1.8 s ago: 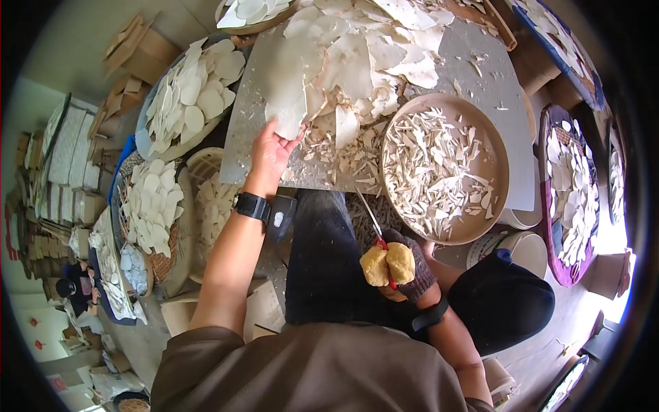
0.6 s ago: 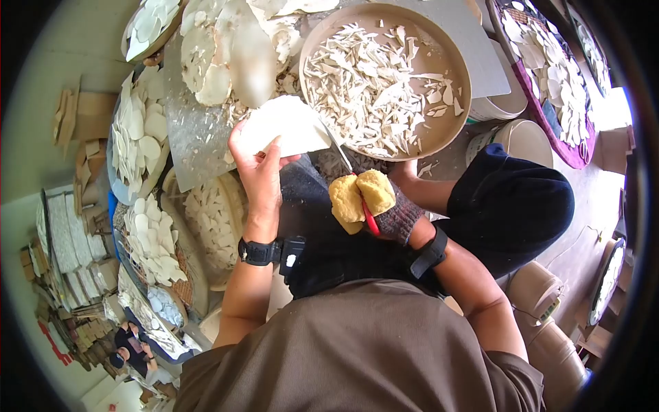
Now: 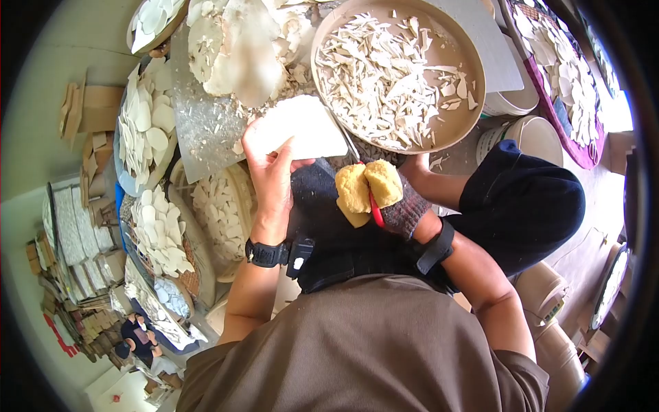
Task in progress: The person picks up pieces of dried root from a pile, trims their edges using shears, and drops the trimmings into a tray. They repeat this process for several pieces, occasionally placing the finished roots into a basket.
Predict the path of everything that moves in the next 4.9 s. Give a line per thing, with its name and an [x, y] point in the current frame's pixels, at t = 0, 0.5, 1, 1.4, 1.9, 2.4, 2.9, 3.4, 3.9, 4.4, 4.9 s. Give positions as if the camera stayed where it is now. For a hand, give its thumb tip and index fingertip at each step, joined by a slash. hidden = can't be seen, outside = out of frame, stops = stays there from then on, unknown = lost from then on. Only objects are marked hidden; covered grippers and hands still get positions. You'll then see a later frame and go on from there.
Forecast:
red shears with yellow padded handles: [361, 168] [364, 168] [364, 164] [362, 167] [359, 167] [357, 168] [359, 171] [364, 165] [348, 181] [353, 179] [349, 175]
medium white dried root slice: [299, 129] [304, 135] [310, 147] [303, 136] [303, 141] [307, 145] [308, 155] [307, 160] [269, 132] [264, 128] [281, 142]
left hand: [291, 138]/[265, 119] [296, 142]/[274, 119] [299, 149]/[279, 119] [297, 137]/[276, 115] [299, 142]/[287, 114] [300, 152]/[294, 118] [298, 159]/[300, 122] [297, 168]/[292, 122] [269, 138]/[240, 115] [266, 144]/[259, 127] [281, 151]/[283, 147]
right hand: [355, 190]/[347, 180] [357, 190]/[347, 181] [362, 182]/[354, 177] [359, 193]/[350, 182] [354, 195]/[350, 187] [353, 195]/[351, 186] [359, 190]/[350, 187] [358, 187]/[351, 182] [347, 204]/[341, 196] [352, 197]/[343, 189] [356, 196]/[336, 181]

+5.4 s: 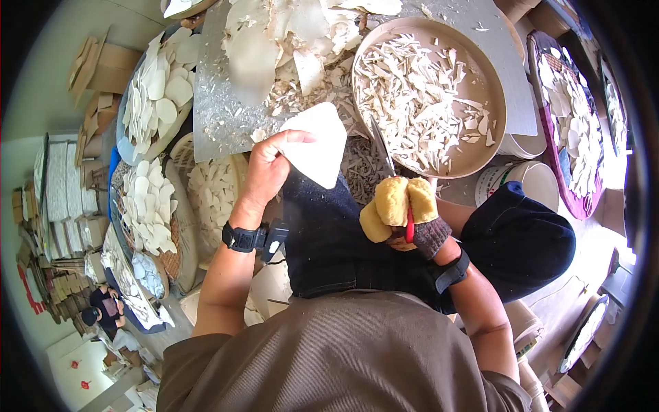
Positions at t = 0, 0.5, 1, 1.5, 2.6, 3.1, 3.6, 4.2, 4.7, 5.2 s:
red shears with yellow padded handles: [394, 180] [388, 182] [374, 192] [372, 200] [367, 196] [371, 175] [369, 176] [367, 176] [370, 171] [362, 181]
medium white dried root slice: [315, 142] [326, 152] [325, 150] [310, 165] hidden hidden hidden hidden hidden hidden
small narrow dried root piece: [308, 70] [308, 70] [308, 70] [308, 70] [308, 72] [340, 123] [336, 123] [333, 131] [328, 136] [322, 147]
left hand: [299, 153]/[311, 137] [306, 155]/[294, 118] [303, 142]/[307, 119] [302, 145]/[314, 119] [303, 74]/[297, 78] [338, 129]/[310, 107] [334, 130]/[318, 107] [332, 136]/[320, 113] [320, 138]/[305, 118] [315, 137]/[292, 124]
right hand: [387, 208]/[379, 189] [391, 198]/[375, 191] [372, 211]/[362, 200] [372, 207]/[369, 213] [366, 224]/[361, 209] [365, 192]/[357, 183] [360, 200]/[353, 191] [358, 202]/[354, 194] [363, 194]/[357, 187] [359, 204]/[355, 196]

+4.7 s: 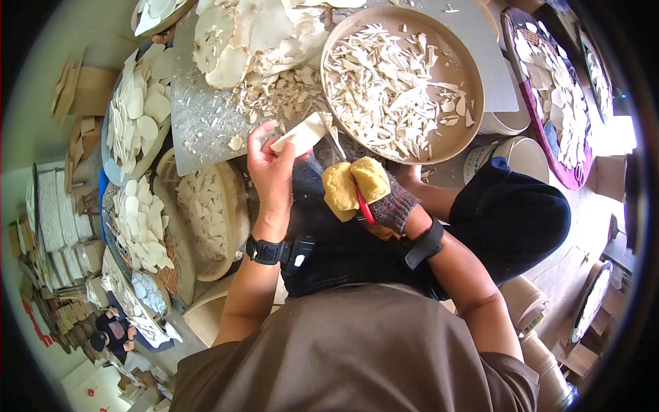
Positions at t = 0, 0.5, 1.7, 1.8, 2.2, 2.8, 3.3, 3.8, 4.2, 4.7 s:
red shears with yellow padded handles: [347, 166] [341, 176] [340, 177] [342, 178] [336, 190] [338, 203] [342, 202] [338, 212] [336, 218] [345, 207]
small narrow dried root piece: [301, 136] [298, 147] [290, 141] [291, 141] [192, 178] hidden hidden hidden hidden hidden
left hand: [294, 139]/[277, 121] [289, 138]/[266, 128] [292, 139]/[285, 126] [290, 140]/[284, 128] [192, 175]/[188, 166] [306, 94]/[304, 76] [296, 75]/[293, 61] [312, 52]/[317, 33] [311, 105]/[313, 91] [329, 154]/[324, 128]
right hand: [343, 190]/[336, 183] [341, 200]/[336, 192] [337, 201]/[329, 194] [337, 203]/[331, 196] [340, 217]/[341, 210] [343, 231]/[335, 208] [346, 228]/[339, 208] [345, 237]/[337, 214] [344, 241]/[330, 213] [350, 229]/[338, 218]

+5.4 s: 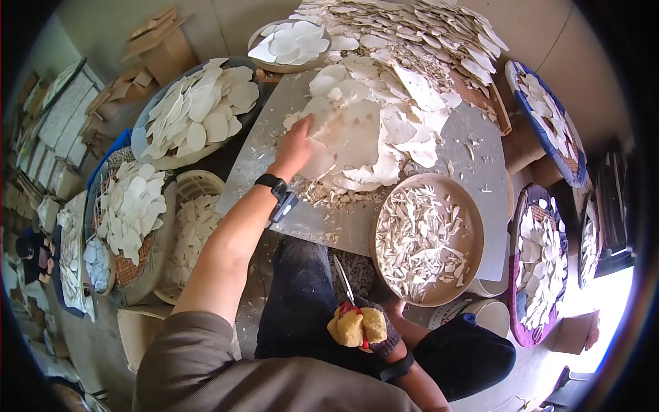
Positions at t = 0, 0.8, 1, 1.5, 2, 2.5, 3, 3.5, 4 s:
red shears with yellow padded handles: [352, 306] [355, 307] [357, 304] [353, 304] [378, 297] [374, 294] [375, 297] [384, 295] [375, 297]
large white dried root slice: [332, 139] [315, 161] [319, 174] [322, 164] [346, 196] [358, 228] [361, 226] [369, 228] [363, 224]
left hand: [306, 137]/[308, 116] [295, 164]/[293, 159] [301, 175]/[299, 167] [299, 173]/[297, 159] [326, 212]/[320, 182] [344, 240]/[340, 204] [350, 237]/[349, 202] [358, 236]/[358, 207] [352, 208]/[361, 204]
right hand: [347, 327]/[344, 316] [351, 324]/[348, 311] [353, 320]/[350, 306] [349, 324]/[347, 314] [366, 317]/[360, 305] [405, 292]/[375, 290] [368, 312]/[361, 303] [373, 315]/[371, 302] [409, 292]/[374, 288]

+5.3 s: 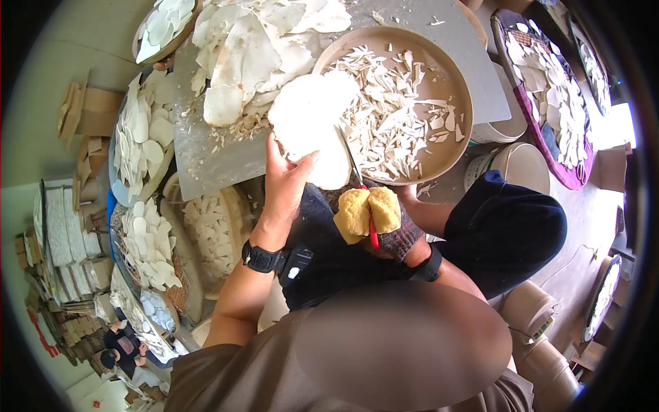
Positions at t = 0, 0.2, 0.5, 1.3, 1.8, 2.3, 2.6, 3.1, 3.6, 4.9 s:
red shears with yellow padded handles: [364, 190] [365, 189] [371, 183] [373, 192] [376, 206] [369, 193] [365, 198] [361, 201] [358, 211] [359, 193]
large white dried root slice: [312, 122] [311, 121] [301, 128] [313, 149] [300, 154] [284, 136] [279, 134] [267, 134] [273, 192] [290, 157]
left hand: [317, 152]/[296, 127] [316, 152]/[295, 126] [299, 168]/[282, 130] [293, 193]/[268, 152] [275, 187]/[260, 141] [248, 162]/[239, 137] [227, 156]/[229, 136] [273, 159]/[273, 139] [265, 176]/[275, 177] [294, 173]/[286, 157]
right hand: [361, 203]/[351, 196] [358, 213]/[349, 205] [398, 174]/[364, 184] [366, 194]/[345, 202] [374, 218]/[362, 218] [401, 177]/[361, 193] [365, 222]/[356, 217] [360, 227]/[353, 215] [376, 215]/[358, 211] [354, 218]/[348, 209]

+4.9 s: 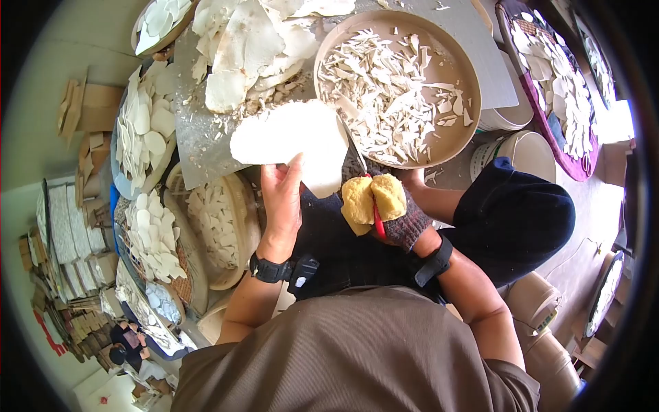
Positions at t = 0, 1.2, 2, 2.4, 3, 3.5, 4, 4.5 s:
red shears with yellow padded handles: [368, 177] [361, 176] [359, 176] [365, 175] [375, 180] [372, 193] [373, 181] [371, 182]
large white dried root slice: [295, 140] [298, 145] [307, 150] [309, 148] [308, 141] [288, 101] [305, 102] [307, 102]
left hand: [300, 157]/[292, 140] [286, 147]/[264, 119] [293, 153]/[275, 114] [296, 153]/[277, 111] [293, 147]/[291, 107] [273, 110]/[288, 104] [285, 130]/[278, 121] [318, 138]/[312, 122]
right hand: [362, 203]/[356, 193] [360, 203]/[353, 194] [358, 205]/[353, 198] [364, 201]/[355, 191] [373, 217]/[370, 197] [390, 189]/[367, 192] [374, 213]/[362, 191] [366, 212]/[363, 202]

